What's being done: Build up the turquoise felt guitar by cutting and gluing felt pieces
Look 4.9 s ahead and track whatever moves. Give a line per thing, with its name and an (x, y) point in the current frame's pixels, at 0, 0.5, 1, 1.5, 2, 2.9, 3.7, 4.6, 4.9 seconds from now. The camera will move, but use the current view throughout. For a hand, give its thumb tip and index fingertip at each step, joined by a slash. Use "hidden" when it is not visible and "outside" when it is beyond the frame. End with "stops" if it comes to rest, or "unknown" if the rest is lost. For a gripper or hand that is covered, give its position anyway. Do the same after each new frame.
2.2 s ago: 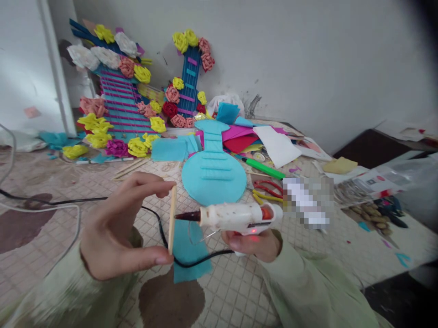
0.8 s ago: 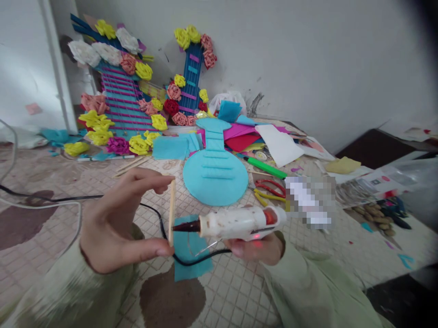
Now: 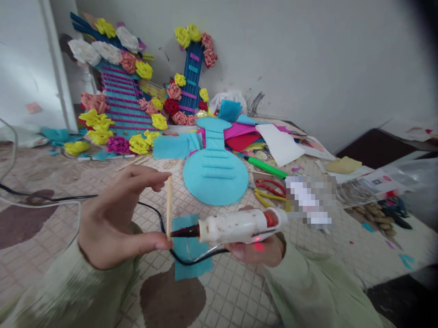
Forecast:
white hot glue gun: (237, 226) (237, 226) (237, 225) (231, 183) (55, 147) (53, 175) stops
short wooden stick: (169, 208) (169, 207) (168, 208) (149, 219) (121, 261) outside (130, 326) (195, 264) (203, 252)
turquoise felt strip: (192, 247) (192, 247) (192, 247) (192, 247) (192, 247) (183, 259) (192, 247) (186, 246) (186, 246)
left hand: (171, 246)/(167, 174) (170, 244)/(165, 174) (170, 245)/(164, 175) (145, 263)/(141, 180) unknown
right hand: (232, 260)/(235, 256) (230, 258)/(232, 256) (230, 259)/(232, 257) (218, 200)/(217, 208) (35, 162)/(59, 169) (199, 265)/(193, 259) (204, 289)/(195, 257) (230, 256)/(221, 249) (231, 254)/(223, 248)

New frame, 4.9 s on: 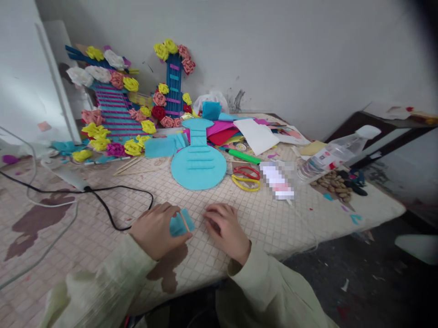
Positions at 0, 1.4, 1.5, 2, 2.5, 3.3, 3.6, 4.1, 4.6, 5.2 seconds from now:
short wooden stick: (185, 221) (190, 219) (190, 219) (191, 218) (191, 217) (193, 218) (192, 216) (192, 217) stops
turquoise felt strip: (179, 225) (179, 225) (179, 225) (179, 225) (179, 225) (179, 225) (179, 225) (179, 225) (179, 225) (172, 237)
left hand: (187, 232)/(181, 217) (189, 228)/(183, 217) (189, 228)/(183, 218) (190, 228)/(183, 218) (192, 227)/(183, 218) (193, 228)/(187, 215) (193, 227)/(187, 215) (178, 217)/(188, 211) stops
right hand: (207, 222)/(202, 219) (204, 234)/(191, 230) (204, 234)/(192, 230) (205, 234)/(195, 232) (204, 233)/(195, 231) (206, 231)/(194, 223) (203, 234)/(189, 222) (203, 232)/(187, 222) (208, 225)/(195, 212) (217, 222)/(203, 205)

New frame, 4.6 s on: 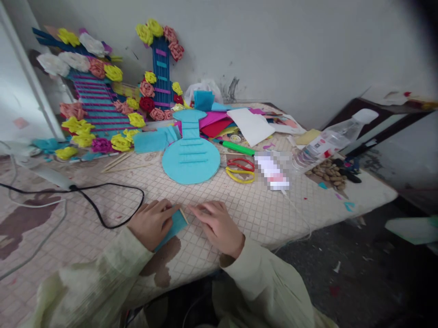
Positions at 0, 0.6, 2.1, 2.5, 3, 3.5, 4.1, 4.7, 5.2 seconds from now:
short wooden stick: (184, 217) (184, 217) (172, 180) (171, 185) (169, 184) stops
turquoise felt strip: (172, 229) (164, 233) (168, 198) stops
left hand: (169, 214)/(181, 207) (171, 213)/(169, 213) (169, 185)/(168, 180) (167, 189)/(167, 186) (165, 189)/(164, 187) (165, 188)/(166, 185) (168, 189)/(168, 183) (166, 187)/(166, 181) (165, 186)/(166, 182)
right hand: (201, 219)/(187, 207) (209, 217)/(194, 200) (174, 184)/(172, 182) (172, 189)/(169, 184) (172, 187)/(168, 182) (172, 188)/(168, 184) (173, 187)/(167, 183) (173, 186)/(168, 181) (174, 183)/(171, 182)

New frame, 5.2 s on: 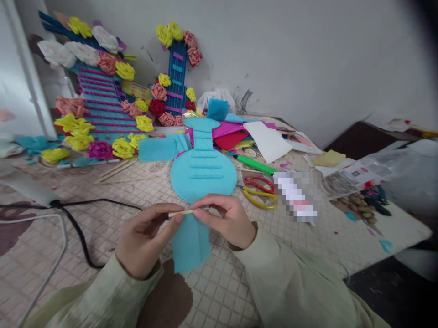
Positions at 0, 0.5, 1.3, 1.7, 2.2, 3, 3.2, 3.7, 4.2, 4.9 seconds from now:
turquoise felt strip: (190, 242) (190, 245) (186, 247) (176, 238) (177, 244) (179, 244) (180, 247) (181, 250) (186, 246) (185, 245)

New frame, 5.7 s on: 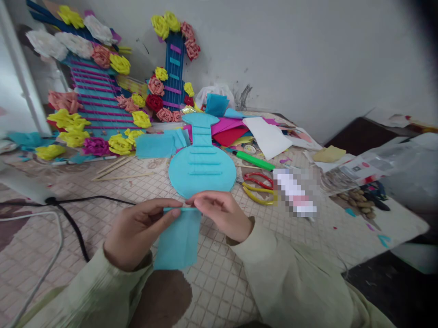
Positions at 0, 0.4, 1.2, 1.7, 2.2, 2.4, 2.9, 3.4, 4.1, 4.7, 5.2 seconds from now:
right hand: (191, 204)/(186, 208) (187, 216)/(188, 212) (188, 208)/(187, 213) (189, 211)/(187, 211) (190, 211)/(187, 210) (190, 212)/(187, 209) (189, 211)/(187, 212) (188, 213)/(187, 217) (186, 210)/(191, 221) (187, 212)/(189, 219) (187, 217)/(190, 220)

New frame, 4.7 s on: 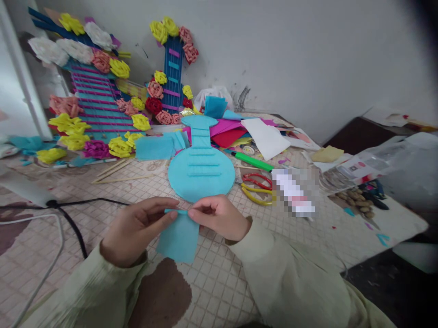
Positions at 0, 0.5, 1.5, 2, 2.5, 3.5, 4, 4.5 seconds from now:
turquoise felt strip: (179, 236) (178, 235) (196, 239) (200, 239) (199, 220) (187, 189) (171, 140) (139, 94)
scissors with red and yellow handles: (256, 188) (256, 188) (256, 188) (256, 188) (256, 188) (254, 188) (295, 185) (234, 158)
left hand: (176, 214)/(180, 206) (179, 215)/(181, 210) (182, 226)/(182, 224) (185, 233)/(186, 223) (185, 225)/(184, 220) (175, 201)/(168, 197) (156, 161)/(143, 155) (115, 103)/(108, 107)
right hand: (186, 214)/(189, 220) (186, 218)/(189, 221) (184, 223)/(190, 225) (188, 231)/(188, 223) (191, 214)/(190, 204) (250, 193)/(248, 183) (283, 181)/(288, 169) (205, 164)/(212, 149)

